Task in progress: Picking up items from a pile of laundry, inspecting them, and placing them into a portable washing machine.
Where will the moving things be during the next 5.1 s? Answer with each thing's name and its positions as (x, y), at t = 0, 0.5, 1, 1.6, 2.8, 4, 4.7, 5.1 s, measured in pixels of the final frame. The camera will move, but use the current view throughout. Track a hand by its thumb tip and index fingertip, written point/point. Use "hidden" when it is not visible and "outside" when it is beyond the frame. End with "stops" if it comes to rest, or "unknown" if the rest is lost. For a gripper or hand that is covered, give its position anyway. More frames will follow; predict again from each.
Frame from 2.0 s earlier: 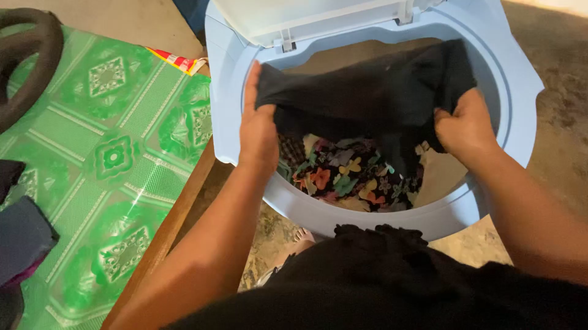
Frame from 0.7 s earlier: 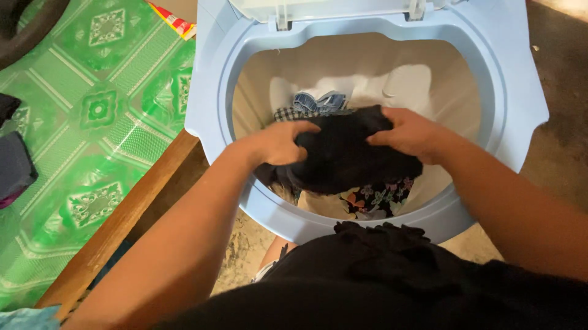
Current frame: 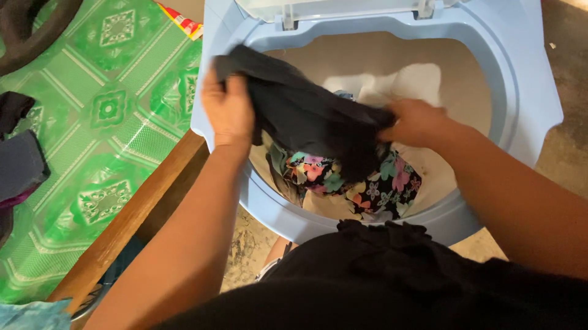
black garment: (308, 115) (319, 101) (320, 150) (326, 170) (306, 206) stops
black multicolored floral garment: (367, 182) (367, 182) (367, 182) (367, 182) (357, 192) (360, 128) (329, 109) (329, 109)
white cloth: hidden hidden hidden (339, 139) (339, 139) (339, 139) (330, 170) (295, 139)
left hand: (236, 69)/(238, 61) (253, 89)/(250, 68) (273, 102)/(277, 83) (283, 144)/(289, 141) (294, 165)/(296, 158) (292, 181)/(294, 174) (289, 188)/(293, 188) (283, 192)/(289, 193)
right hand: (379, 146)/(373, 129) (397, 71)/(387, 68) (362, 135)/(360, 120) (365, 175)/(355, 173) (361, 205)/(368, 207) (378, 116)/(372, 96) (344, 176)/(340, 170) (301, 144)/(288, 138)

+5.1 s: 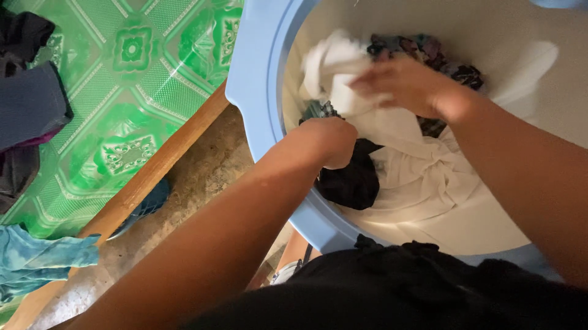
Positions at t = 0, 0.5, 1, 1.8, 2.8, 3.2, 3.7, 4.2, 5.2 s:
white cloth: (358, 92) (397, 109) (397, 109) (397, 109) (399, 108) (394, 37) (372, 71) stops
left hand: (329, 152)/(336, 153) (329, 100)/(334, 97) (342, 112)/(350, 111) (353, 107)/(359, 103) (349, 99)/(365, 81) (336, 49)/(339, 41) (330, 57)/(336, 35) (343, 47)/(349, 30) (354, 50)/(359, 37)
right hand: (364, 95)/(350, 85) (437, 174)/(443, 157) (452, 196)/(445, 185) (499, 132)/(513, 92) (446, 97)/(437, 88) (491, 17)/outside (448, 89)/(461, 40) (455, 78)/(460, 37) (457, 68)/(457, 27)

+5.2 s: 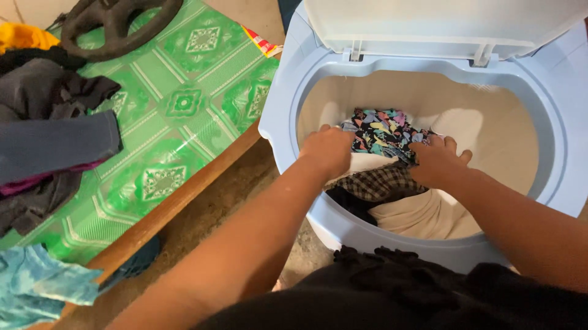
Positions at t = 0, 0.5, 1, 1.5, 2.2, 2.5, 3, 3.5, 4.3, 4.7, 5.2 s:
pink-red garment with gray trim: hidden hidden outside outside outside outside outside outside outside (10, 138) (19, 141)
left hand: (343, 154)/(346, 145) (322, 147)/(334, 123) (195, 165)/(188, 125) (109, 214)/(88, 175) outside outside outside outside (14, 167)/(1, 161) (32, 171)/(19, 164) outside
right hand: (415, 174)/(411, 146) (372, 150)/(374, 113) (233, 146)/(227, 102) (142, 183)/(128, 143) (29, 179)/outside outside outside outside (62, 181)/(79, 149) (98, 154)/(101, 155) (142, 87)/(134, 82)

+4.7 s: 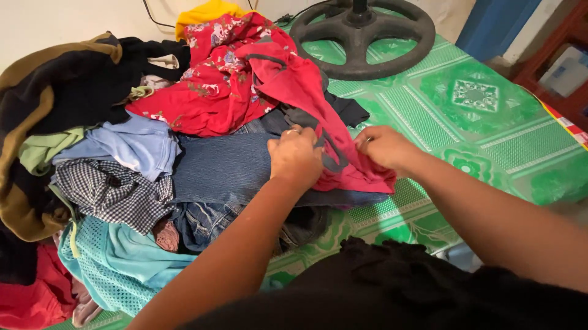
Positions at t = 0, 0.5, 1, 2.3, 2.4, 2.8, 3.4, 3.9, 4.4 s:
pink-red garment with gray trim: (317, 115) (344, 124) (345, 150) (340, 132) (341, 140) (348, 149) (368, 107) (371, 111) (334, 102)
left hand: (320, 152)/(311, 141) (250, 94)/(247, 103) (320, 112)/(330, 121) (262, 86)/(279, 76) (261, 76)/(287, 86) (319, 101)/(327, 96) (264, 95)/(264, 88) (357, 177)/(349, 170) (224, 56)/(224, 54)
right hand: (362, 147)/(357, 148) (447, 94)/(437, 86) (341, 127)/(349, 145) (399, 147)/(390, 143) (409, 130)/(397, 122) (360, 133)/(346, 132) (431, 74)/(404, 55) (408, 65)/(380, 49) (431, 84)/(414, 76)

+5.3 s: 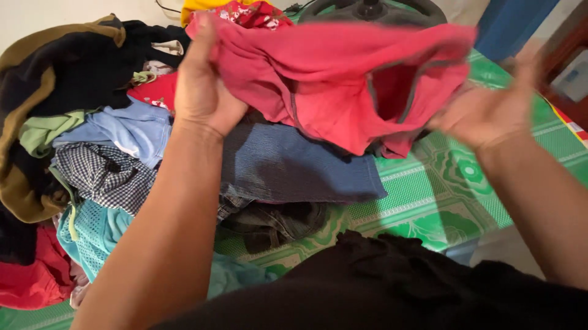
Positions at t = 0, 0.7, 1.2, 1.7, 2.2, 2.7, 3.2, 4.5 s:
pink-red garment with gray trim: (335, 82) (344, 76) (328, 84) (353, 118) (399, 91) (350, 100) (341, 130) (383, 139)
left hand: (198, 17)/outside (177, 1)/outside (237, 39)/(224, 6) (265, 6)/(300, 12) (352, 143)/(353, 126) outside (290, 104)/(261, 58) (330, 129)/(323, 121)
right hand: (541, 46)/(436, 48) (571, 14)/(462, 20) (440, 57)/(395, 62) (379, 104)/(362, 106) (463, 3)/outside (436, 137)/(419, 123) (395, 166)/(387, 163) (429, 121)/(407, 116)

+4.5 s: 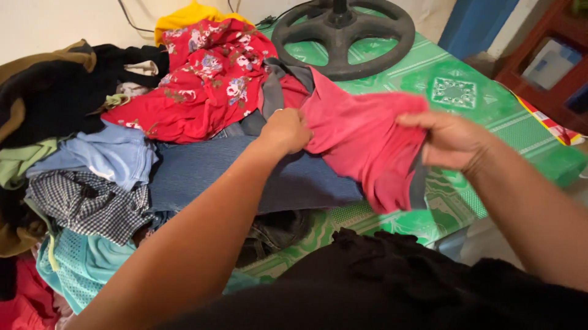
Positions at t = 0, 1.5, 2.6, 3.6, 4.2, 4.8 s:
pink-red garment with gray trim: (358, 138) (360, 142) (357, 109) (342, 111) (354, 127) (416, 84)
left hand: (308, 133)/(300, 126) (329, 136)/(331, 142) (206, 25)/(206, 13) (305, 65)/(291, 53) (419, 79)/(416, 34) (229, 63)/(237, 58)
right hand: (398, 117)/(377, 113) (390, 129)/(374, 111) (480, 49)/(466, 47) (448, 105)/(468, 84) (377, 137)/(363, 138) outside

